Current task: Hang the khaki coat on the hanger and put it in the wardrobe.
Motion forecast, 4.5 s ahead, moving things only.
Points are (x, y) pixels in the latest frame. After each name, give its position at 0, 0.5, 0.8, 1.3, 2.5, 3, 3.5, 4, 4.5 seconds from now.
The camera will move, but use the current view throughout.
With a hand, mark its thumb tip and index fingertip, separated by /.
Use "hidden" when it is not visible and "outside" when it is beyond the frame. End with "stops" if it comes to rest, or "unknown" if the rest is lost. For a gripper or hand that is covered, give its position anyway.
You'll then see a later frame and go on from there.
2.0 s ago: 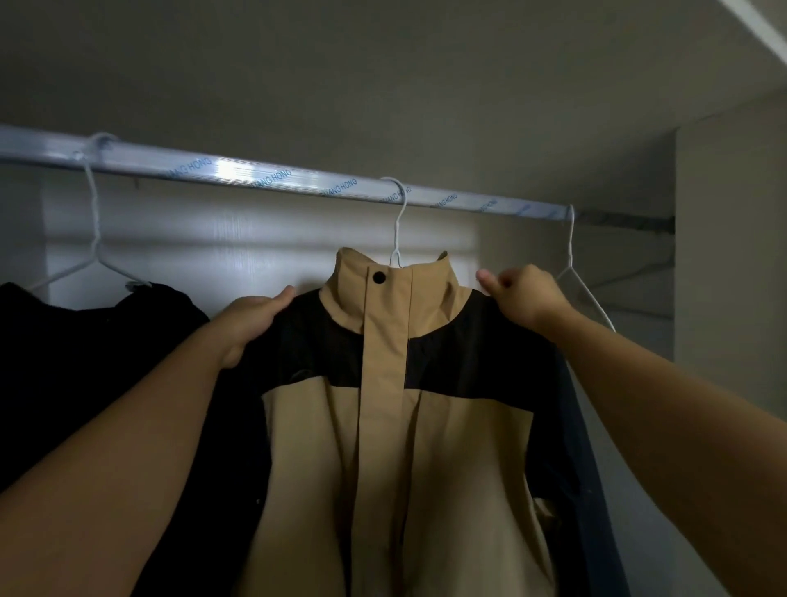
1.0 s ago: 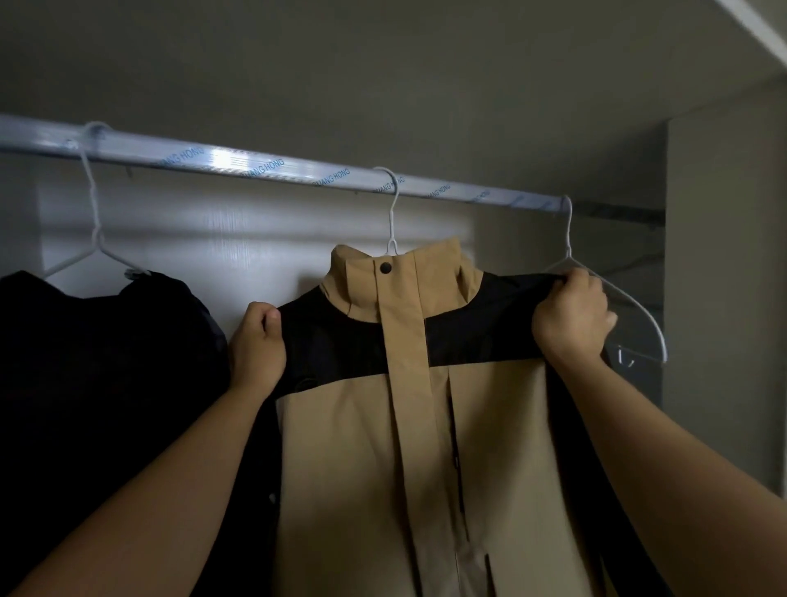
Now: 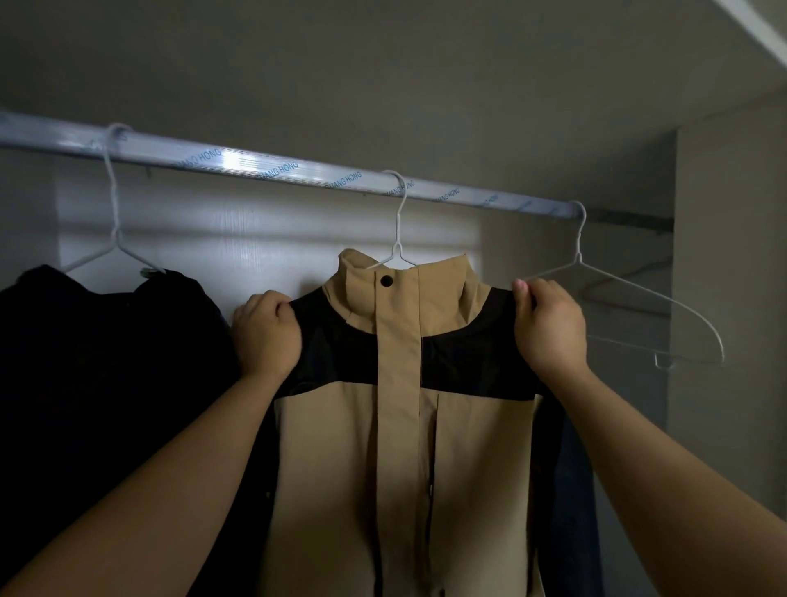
khaki and black coat: (403, 425) (405, 430) (392, 435) (390, 430) (380, 421) (374, 447) (379, 436) (406, 464) (354, 512)
white wire hanger: (397, 249) (392, 249) (390, 251) (389, 248) (386, 244) (385, 250) (384, 249) (386, 216) (326, 207)
left hand: (277, 305)/(290, 313) (301, 296)/(305, 301) (290, 289)/(292, 317) (251, 288)/(272, 331) (287, 246)/(294, 250) (250, 295)/(258, 323) (246, 296)/(248, 331) (380, 226)/(378, 223) (324, 247)/(339, 239)
right hand: (523, 283)/(522, 310) (516, 281)/(508, 285) (468, 269)/(470, 298) (482, 260)/(472, 291) (478, 232)/(484, 231) (486, 282)/(487, 313) (483, 288)/(500, 320) (468, 304)/(494, 343) (376, 321)/(387, 359)

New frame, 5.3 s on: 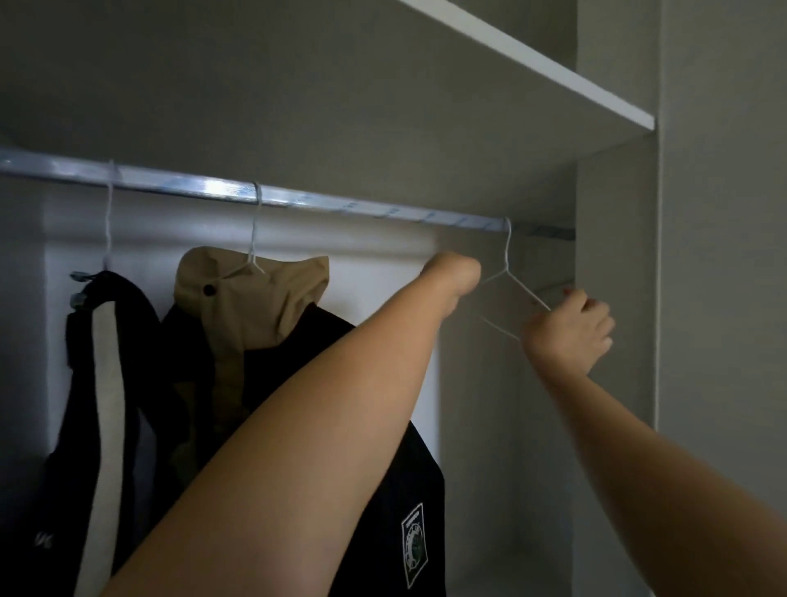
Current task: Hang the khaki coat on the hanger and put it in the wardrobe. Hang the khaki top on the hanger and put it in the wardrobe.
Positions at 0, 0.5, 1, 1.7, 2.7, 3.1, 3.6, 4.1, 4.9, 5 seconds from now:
white wire hanger: (510, 298) (507, 300) (512, 273) (588, 382) hidden hidden hidden hidden hidden hidden
left hand: (471, 276)/(464, 273) (491, 305)/(491, 303) (513, 316)/(517, 319) (564, 414)/(581, 407) unknown
right hand: (549, 319)/(568, 302) (550, 294)/(544, 313) (602, 271)/(583, 297) (693, 541)/(684, 537) unknown

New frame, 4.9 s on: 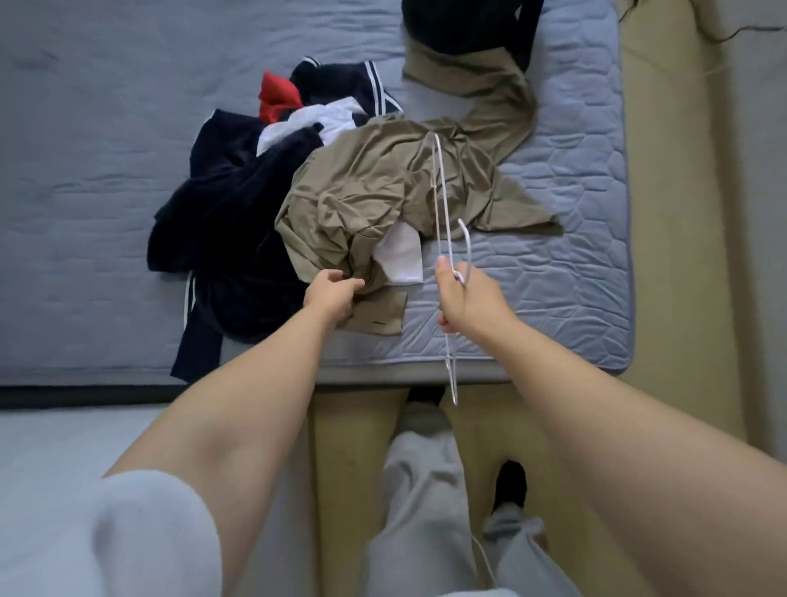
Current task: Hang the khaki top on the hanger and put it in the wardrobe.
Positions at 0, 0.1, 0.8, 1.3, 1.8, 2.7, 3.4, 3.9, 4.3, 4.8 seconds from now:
white wire hanger: (448, 271) (432, 263) (429, 256) (481, 267) (730, 274) outside hidden hidden hidden hidden
khaki hooded top: (387, 191) (382, 196) (384, 189) (411, 191) (479, 178) (624, 109) (585, 205) (574, 146) (596, 158) (612, 200)
left hand: (363, 278)/(343, 275) (357, 276)/(340, 269) (341, 261)/(334, 262) (362, 213)/(366, 212) outside unknown
right hand: (441, 253)/(444, 291) (430, 250)/(433, 285) (424, 243)/(428, 277) (474, 246)/(470, 287) (719, 240)/(688, 277) outside unknown

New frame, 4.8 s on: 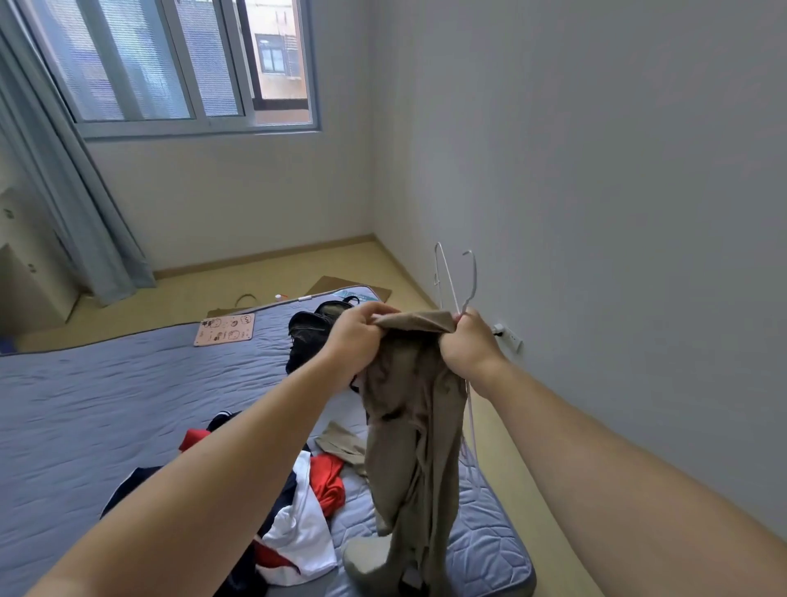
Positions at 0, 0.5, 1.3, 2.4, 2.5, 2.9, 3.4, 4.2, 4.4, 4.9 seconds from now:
white wire hanger: (460, 338) (499, 358) (493, 307) (500, 316) (499, 316) (488, 331) (469, 334) (502, 324) (545, 333) (477, 336)
khaki hooded top: (412, 437) (414, 426) (420, 434) (428, 428) (428, 427) (432, 423) (420, 426) (436, 414) (439, 412) (408, 422)
left hand: (382, 331)/(402, 315) (367, 286)/(385, 274) (311, 295)/(313, 294) (356, 282)/(361, 296) (358, 282)/(363, 294) (380, 278)/(382, 287) (410, 311)/(420, 299) (399, 393)/(404, 397) (399, 332)/(407, 341) (432, 292)/(430, 298)
right hand: (449, 335)/(449, 325) (482, 352)/(488, 339) (481, 296)/(487, 286) (483, 308)/(489, 297) (483, 308)/(489, 298) (440, 335)/(469, 306) (437, 321)/(434, 316) (491, 281)/(497, 278) (495, 305)/(543, 301) (452, 313)/(459, 305)

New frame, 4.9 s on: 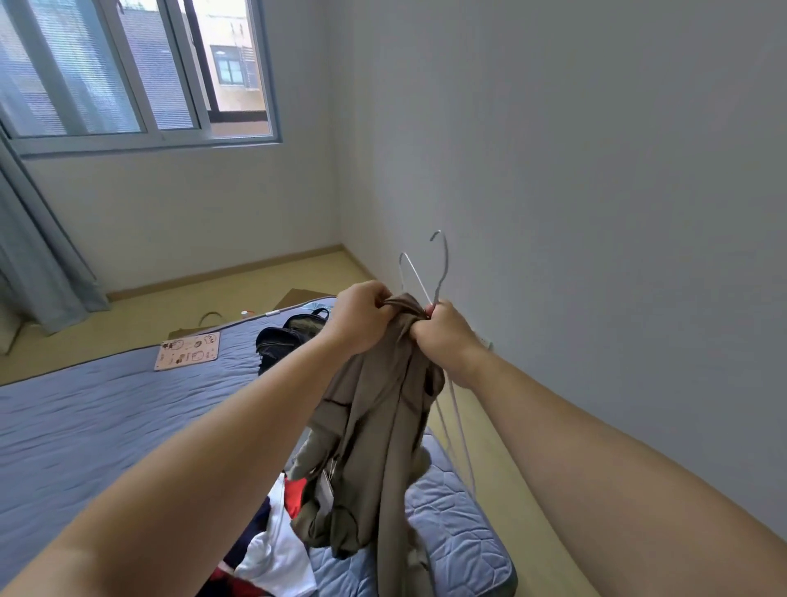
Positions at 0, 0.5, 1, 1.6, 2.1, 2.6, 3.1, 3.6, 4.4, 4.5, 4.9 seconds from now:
white wire hanger: (439, 345) (450, 336) (438, 345) (458, 350) (498, 382) (459, 389) (498, 341) (622, 348) outside outside outside
khaki hooded top: (375, 437) (410, 436) (390, 460) (421, 475) (418, 453) (413, 462) (442, 451) (511, 459) (711, 521) (738, 525) outside
left hand: (392, 304)/(391, 309) (357, 380)/(367, 377) (401, 345)/(413, 319) (410, 420)/(409, 417) (412, 349)/(434, 333) (407, 347)/(430, 324) (416, 425)/(417, 453) (453, 449)/(450, 445) (627, 328)/(639, 300) (638, 316)/(645, 304) (754, 315)/(728, 326)
right hand: (413, 324)/(420, 315) (433, 323)/(439, 313) (410, 347)/(429, 322) (435, 329)/(450, 334) (474, 368)/(477, 360) (424, 375)/(419, 365) (483, 323)/(487, 311) (608, 316)/(615, 306) outside outside outside

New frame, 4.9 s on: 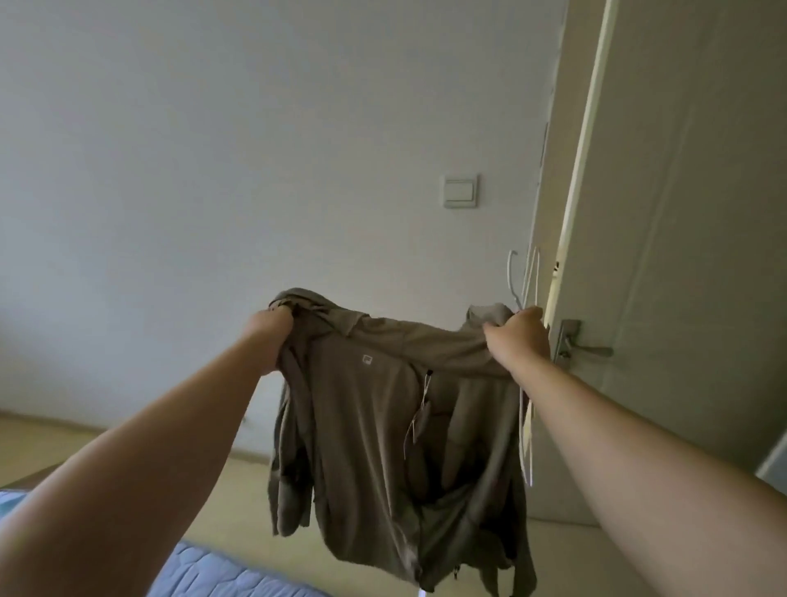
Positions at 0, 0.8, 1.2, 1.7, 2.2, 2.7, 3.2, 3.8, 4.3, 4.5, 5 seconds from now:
white wire hanger: (529, 351) (552, 375) (534, 369) (524, 347) (479, 349) (474, 362) (473, 380) (453, 397) (467, 413) (482, 413) (482, 390)
khaki hooded top: (400, 437) (486, 472) (463, 452) (450, 434) (451, 440) (439, 440) (415, 432) (408, 449) (427, 455) (422, 434) (407, 398)
left hand: (287, 314)/(288, 326) (393, 354)/(418, 349) (426, 352)/(440, 333) (460, 341)/(458, 336) (453, 339)/(461, 336) (444, 353)/(453, 354) (439, 348)/(448, 348) (432, 367)/(436, 363) (414, 355)/(444, 355) (423, 320)/(454, 316) (385, 304)/(387, 306)
right hand: (490, 324)/(520, 319) (538, 334)/(530, 350) (527, 320)/(519, 326) (499, 306)/(495, 308) (478, 328)/(484, 319) (462, 332)/(471, 327) (454, 344)/(470, 343) (434, 364)/(435, 383) (458, 377)/(460, 393) (471, 375)/(468, 380) (468, 330)/(448, 335)

